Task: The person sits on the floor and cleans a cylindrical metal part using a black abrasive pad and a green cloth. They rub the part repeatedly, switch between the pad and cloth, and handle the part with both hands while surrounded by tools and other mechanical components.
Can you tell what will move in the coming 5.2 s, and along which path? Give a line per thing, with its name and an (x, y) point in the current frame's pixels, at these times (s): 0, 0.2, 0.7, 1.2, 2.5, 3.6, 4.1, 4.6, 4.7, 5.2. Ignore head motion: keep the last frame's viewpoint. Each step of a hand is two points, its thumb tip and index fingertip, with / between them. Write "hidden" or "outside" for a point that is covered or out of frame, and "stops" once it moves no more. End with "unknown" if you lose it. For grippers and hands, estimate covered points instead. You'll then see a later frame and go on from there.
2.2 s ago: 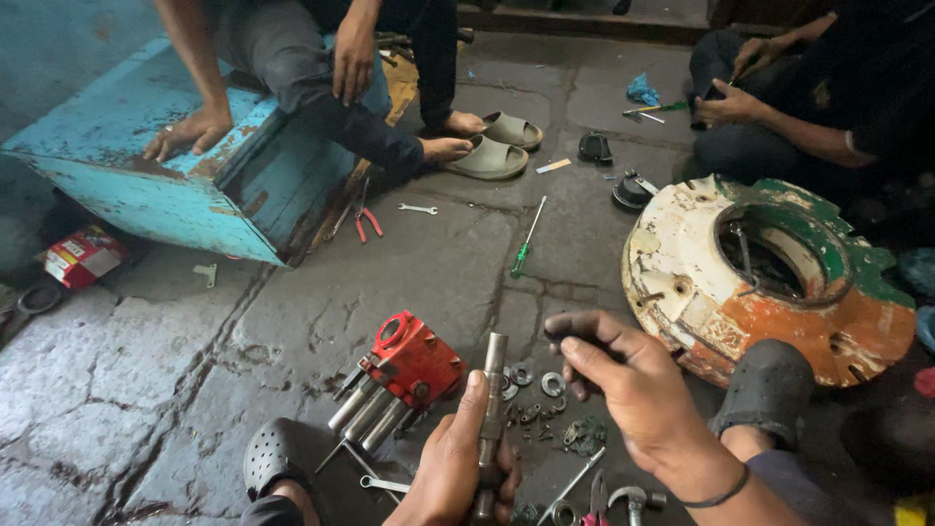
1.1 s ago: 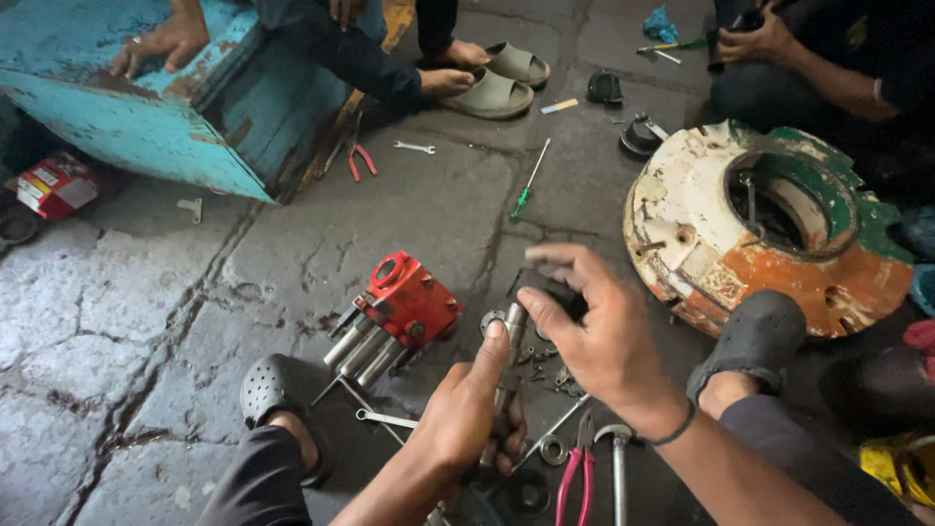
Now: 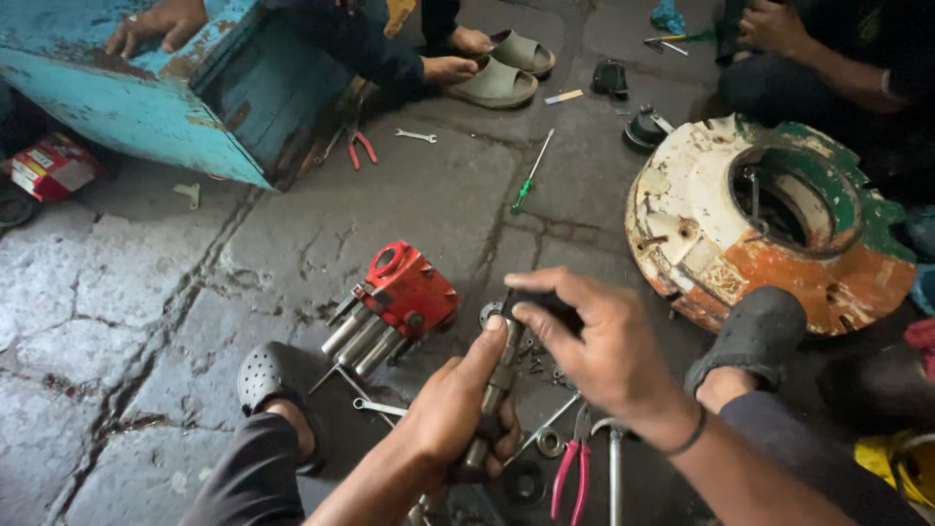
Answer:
stepped metal shaft: (476, 435) (472, 433) (471, 429) (469, 433) (469, 420) (480, 413) (471, 408) (467, 408) (467, 411) (465, 416)
black abrasive pad: (544, 308) (550, 288) (543, 298) (544, 292) (545, 277) (597, 224) (563, 279) (564, 281) (554, 298) (557, 292)
left hand: (492, 313)/(508, 404) (489, 310)/(506, 403) (483, 305)/(499, 411) (484, 298)/(493, 410) (481, 296)/(493, 407) (479, 296)/(485, 412) (504, 311)/(512, 395) (539, 382)/(503, 389) (537, 375)/(505, 383) (538, 392)/(494, 379)
right hand: (519, 297)/(518, 265) (526, 290)/(526, 258) (520, 295)/(517, 260) (521, 293)/(522, 257) (524, 284)/(525, 251) (585, 230)/(593, 195) (548, 280)/(557, 267) (535, 281)/(555, 261) (523, 288)/(542, 265) (531, 287)/(548, 265)

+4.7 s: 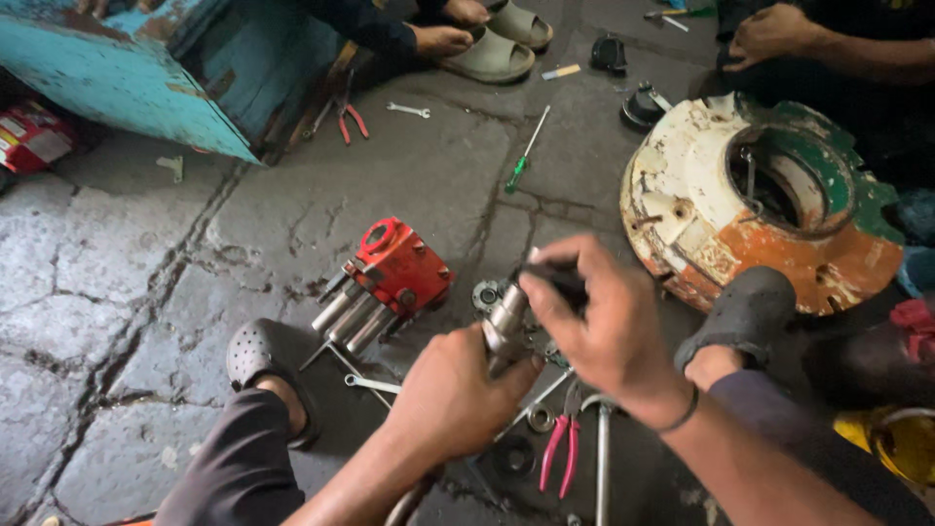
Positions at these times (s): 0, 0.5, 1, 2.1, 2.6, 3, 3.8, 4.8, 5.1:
stepped metal shaft: (466, 394) (463, 400) (466, 395) (467, 392) (475, 394) (482, 402) (485, 394) (485, 399) (480, 403)
black abrasive pad: (555, 282) (558, 275) (558, 271) (573, 246) (576, 243) (571, 266) (560, 271) (566, 265) (564, 275)
left hand: (536, 359)/(503, 367) (537, 375)/(492, 363) (541, 375)/(495, 363) (546, 388)/(503, 387) (556, 404)/(509, 413) (563, 395)/(519, 413) (549, 360)/(527, 395) (543, 366)/(527, 388) (547, 367)/(523, 394)
right hand: (524, 271)/(543, 248) (532, 270)/(550, 248) (535, 269)/(554, 248) (545, 247)/(562, 232) (549, 253)/(564, 236) (542, 261)/(558, 244) (545, 262)/(556, 245) (540, 263)/(547, 243) (537, 273)/(542, 251)

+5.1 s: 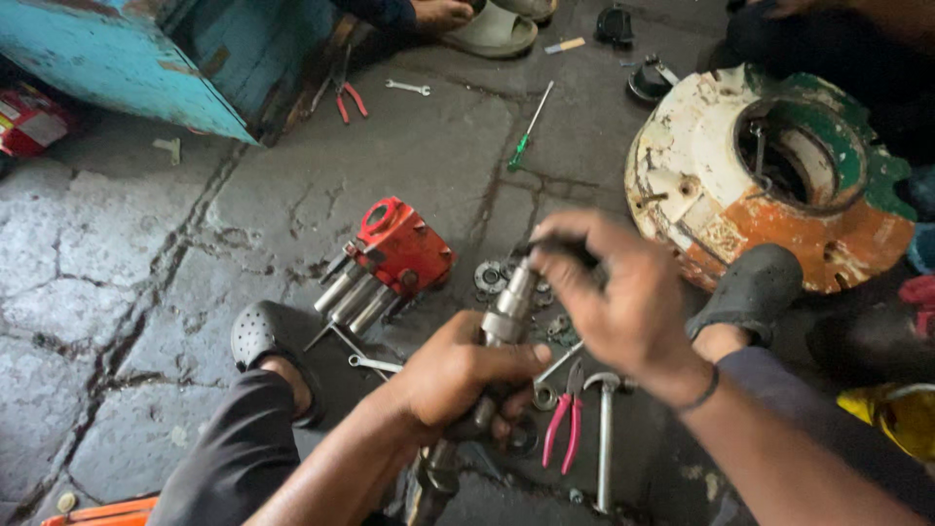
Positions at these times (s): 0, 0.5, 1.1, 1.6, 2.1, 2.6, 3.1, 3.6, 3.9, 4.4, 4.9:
stepped metal shaft: (476, 384) (474, 381) (484, 366) (488, 372) (512, 410) (525, 417) (526, 430) (527, 413) (521, 409) (521, 404) (484, 375)
black abrasive pad: (561, 251) (563, 241) (618, 178) (599, 205) (558, 194) (631, 163) (492, 266) (519, 260) (518, 260) (526, 254) (591, 221)
left hand: (545, 347)/(521, 374) (545, 347)/(520, 377) (550, 351)/(516, 378) (542, 355)/(514, 362) (584, 402)/(554, 419) (560, 442)/(532, 436) (581, 452)/(556, 451) (589, 420)/(567, 436) (586, 406)/(552, 412) (585, 381)/(556, 360) (554, 332)/(522, 368)
right hand: (533, 249)/(538, 226) (541, 242)/(548, 218) (598, 185)/(607, 173) (599, 212)/(614, 151) (564, 214)/(547, 168) (635, 173)/(624, 136) (507, 257)/(472, 251) (527, 252)/(507, 249) (530, 255)/(513, 248) (535, 245)/(520, 248) (583, 221)/(581, 212)

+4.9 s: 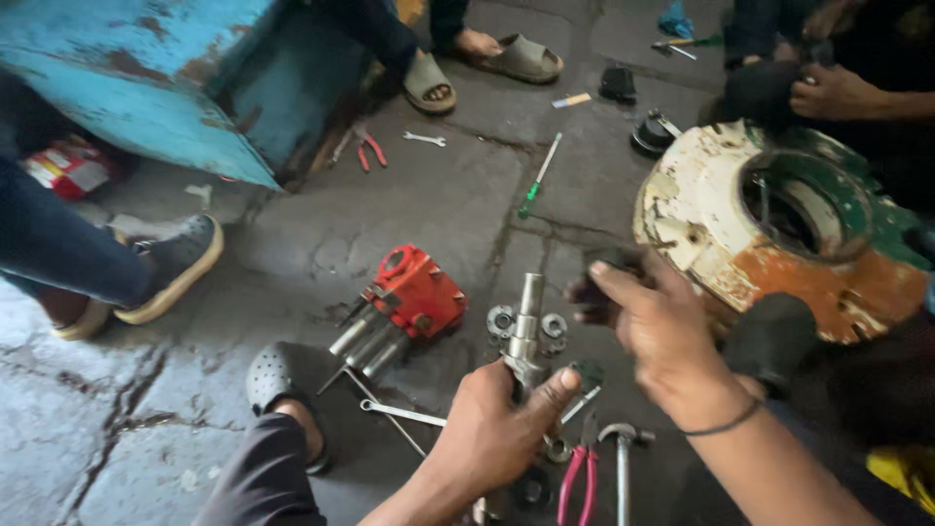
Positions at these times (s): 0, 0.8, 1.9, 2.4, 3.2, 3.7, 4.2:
stepped metal shaft: (507, 416) (473, 367) (502, 396) (500, 406) (494, 406) (489, 402) (486, 404)
black abrasive pad: (611, 269) (594, 286) (591, 277) (567, 298) (562, 293) (566, 290) (567, 278)
left hand: (576, 376)/(544, 410) (533, 335)/(513, 345) (569, 384)/(533, 382) (567, 394)/(533, 394) (541, 408)/(527, 408) (542, 405)/(523, 403) (543, 404)/(512, 405)
right hand: (603, 269)/(600, 260) (587, 299)/(592, 277) (578, 290)/(576, 273) (550, 303)/(549, 272) (549, 303)/(550, 281) (549, 299)/(549, 277) (552, 294)/(551, 280)

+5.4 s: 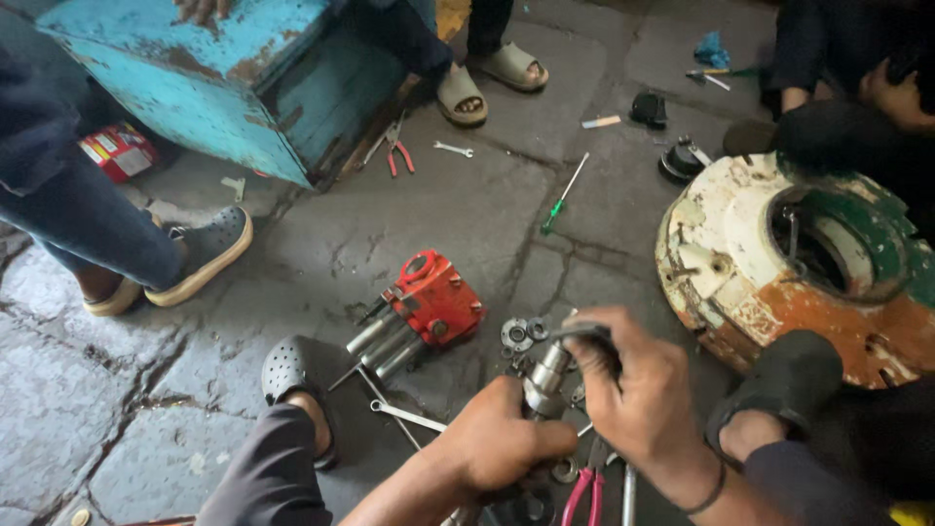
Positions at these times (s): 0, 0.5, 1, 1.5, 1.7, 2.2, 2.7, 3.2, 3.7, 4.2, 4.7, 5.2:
stepped metal shaft: (514, 431) (512, 432) (499, 421) (500, 419) (502, 410) (505, 411) (518, 430) (515, 427) (514, 428) (525, 436) (542, 442) (515, 406)
black abrasive pad: (587, 338) (585, 338) (591, 332) (597, 327) (613, 310) (626, 303) (636, 293) (638, 287) (587, 313) (577, 320) (584, 320) (634, 283)
left hand: (563, 437)/(538, 438) (563, 435)/(537, 438) (561, 411)/(518, 405) (552, 411)/(513, 391) (557, 417)/(510, 380) (560, 413)/(513, 376) (570, 420)/(543, 401) (567, 427)/(543, 424) (576, 437)/(560, 428) (573, 445)/(557, 422) (583, 451)/(577, 415) (559, 410)/(545, 380)
right hand: (570, 321)/(579, 301) (570, 320)/(573, 303) (575, 317)/(580, 302) (578, 317)/(587, 302) (596, 308)/(605, 296) (607, 303)/(618, 289) (631, 285)/(624, 293) (636, 279)/(626, 282) (574, 318)/(572, 298) (564, 318)/(546, 307) (568, 319)/(542, 306) (658, 264)/(627, 259)

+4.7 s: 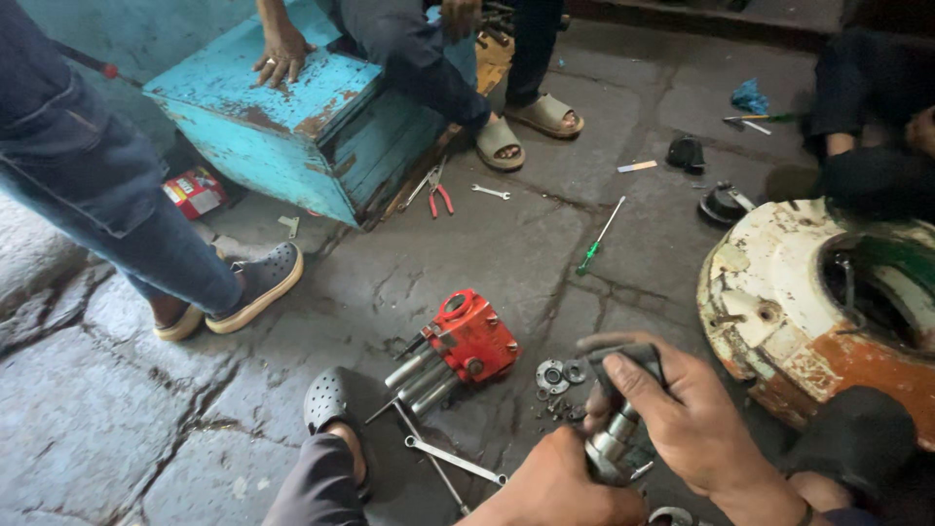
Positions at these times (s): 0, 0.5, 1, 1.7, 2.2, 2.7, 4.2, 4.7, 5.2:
stepped metal shaft: (584, 489) (557, 450) (518, 419) (521, 415) (524, 412) (532, 437) (553, 455) (556, 457) (548, 456)
black abrasive pad: (628, 367) (679, 329) (671, 353) (643, 359) (605, 365) (607, 350) (613, 354) (611, 348) (623, 365)
left hand: (627, 503)/(621, 463) (602, 457)/(587, 425) (568, 403)/(560, 409) (570, 406)/(555, 412) (573, 407)/(558, 411) (592, 439)/(568, 434) (601, 470)/(571, 451) (601, 465)/(579, 455) (602, 462)/(583, 452)
right hand: (611, 365)/(585, 350) (705, 312)/(672, 305) (650, 348)/(655, 329) (634, 357)/(637, 357) (593, 368)/(590, 372) (598, 356)/(602, 335) (593, 354)/(588, 343) (593, 352)/(583, 334) (599, 369)/(585, 351)

